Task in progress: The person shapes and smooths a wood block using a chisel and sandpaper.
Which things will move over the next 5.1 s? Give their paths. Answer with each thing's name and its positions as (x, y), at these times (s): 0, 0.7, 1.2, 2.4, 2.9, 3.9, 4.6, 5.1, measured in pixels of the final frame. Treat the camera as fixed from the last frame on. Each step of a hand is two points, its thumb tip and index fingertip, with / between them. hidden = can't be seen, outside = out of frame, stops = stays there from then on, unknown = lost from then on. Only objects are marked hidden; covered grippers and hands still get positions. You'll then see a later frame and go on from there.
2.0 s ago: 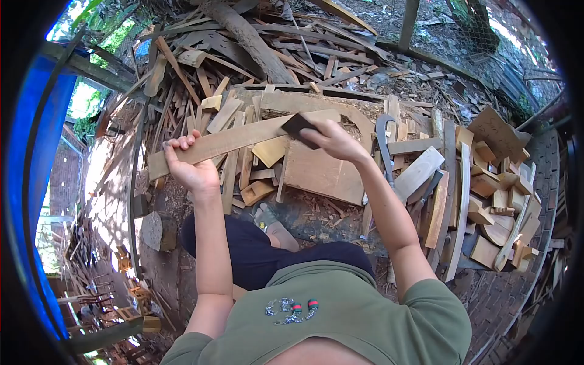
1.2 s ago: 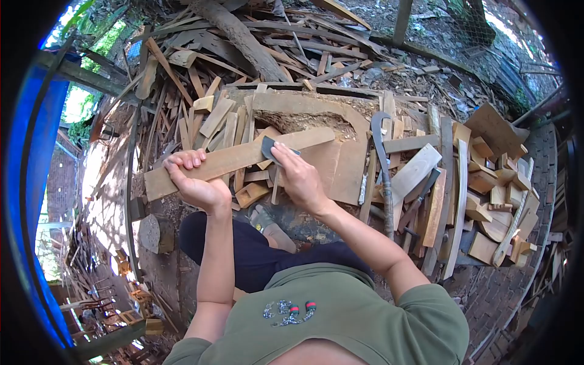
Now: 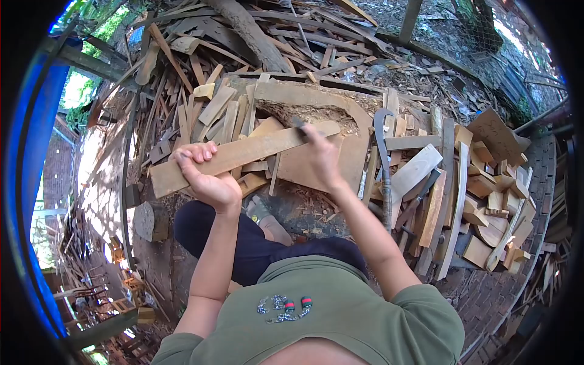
dark grey sandpaper piece: (301, 129) (322, 125) (324, 127) (294, 124) (331, 126) (306, 133) (315, 133) (329, 123)
left hand: (178, 152)/(191, 161) (179, 155)/(191, 163) (179, 158)/(192, 165) (180, 158)/(194, 164) (177, 154)/(190, 158) (155, 144)/(181, 131) (161, 144)/(183, 138) (150, 173)/(169, 154)
right hand: (310, 140)/(305, 127) (329, 131)/(327, 128) (332, 134)/(330, 134) (310, 130)/(304, 119) (334, 131)/(335, 128) (313, 144)/(311, 132) (323, 141)/(321, 131) (335, 135)/(335, 125)

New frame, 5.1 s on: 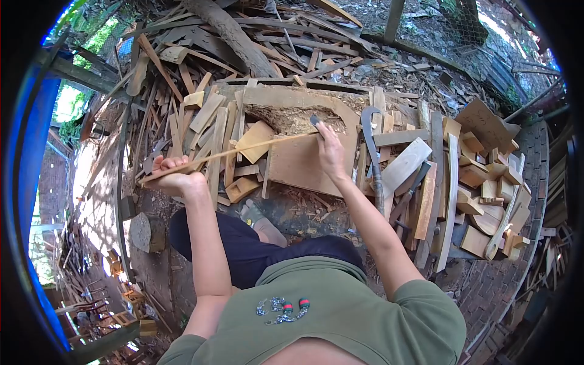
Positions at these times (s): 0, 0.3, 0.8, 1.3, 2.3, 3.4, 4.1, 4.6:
long flat wooden slat with a rounded tip: (234, 151) (229, 138) (229, 151) (229, 154) (228, 156) (226, 159) stops
dark grey sandpaper piece: (316, 122) (302, 118) (305, 128) (299, 127) (314, 123) (299, 126) (288, 134) (308, 125)
left hand: (144, 179)/(162, 159) (140, 178)/(144, 148) (149, 164)/(165, 162) (151, 168)/(167, 164) (153, 170)/(169, 169) (154, 175)/(169, 169) (154, 173)/(170, 169) (157, 178)/(172, 174)
right hand: (322, 134)/(322, 124) (303, 122)/(303, 118) (309, 137)/(307, 127) (304, 137)/(299, 127) (319, 128)/(316, 128) (307, 134)/(301, 125) (298, 145)/(293, 136) (312, 135)/(310, 130)

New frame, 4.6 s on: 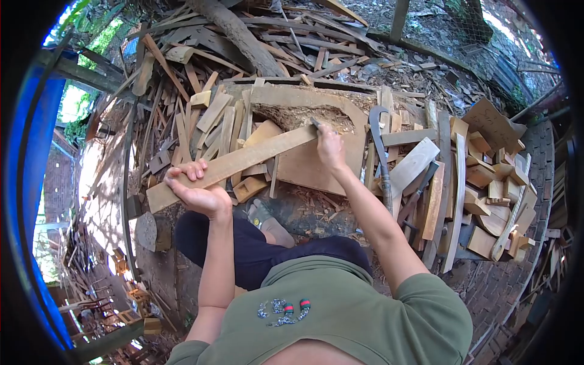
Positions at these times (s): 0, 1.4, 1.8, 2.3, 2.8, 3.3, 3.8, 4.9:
long flat wooden slat with a rounded tip: (239, 160) (236, 154) (237, 155) (242, 157) (242, 154) (245, 157) (274, 124) (259, 113)
dark grey sandpaper piece: (317, 124) (320, 125) (309, 129) (308, 127) (291, 132) (357, 129) (369, 147) (360, 155)
left hand: (164, 178)/(180, 174) (163, 163)/(178, 161) (161, 166)/(177, 164) (166, 169)/(179, 168) (165, 165)/(177, 167) (159, 170)/(169, 168) (223, 157)/(231, 153) (225, 138)/(222, 137)
right hand: (321, 135)/(319, 130) (322, 129)/(321, 122) (312, 137)/(310, 128) (315, 134)/(312, 125) (299, 139)/(294, 128) (355, 131)/(353, 131) (368, 151)/(369, 152) (358, 157)/(360, 153)

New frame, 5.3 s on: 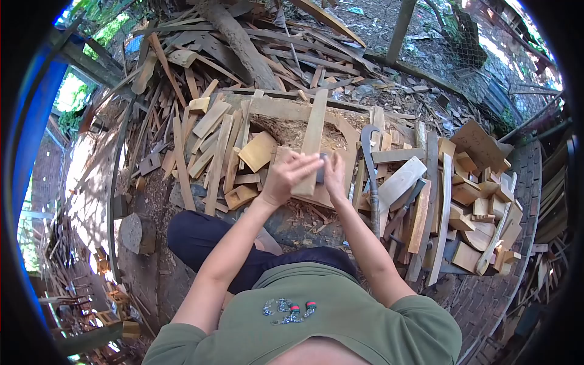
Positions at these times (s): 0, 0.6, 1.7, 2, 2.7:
long flat wooden slat with a rounded tip: (313, 140) (351, 122) (431, 199) stops
left hand: (308, 172)/(319, 159) (304, 194)/(316, 178) (298, 188)/(299, 172) (295, 191)/(297, 174) (274, 170)/(273, 161)
right hand: (329, 154)/(336, 151) (358, 169)/(362, 147) (428, 220)/(435, 220) (386, 198)/(390, 188) (361, 194)/(363, 185)

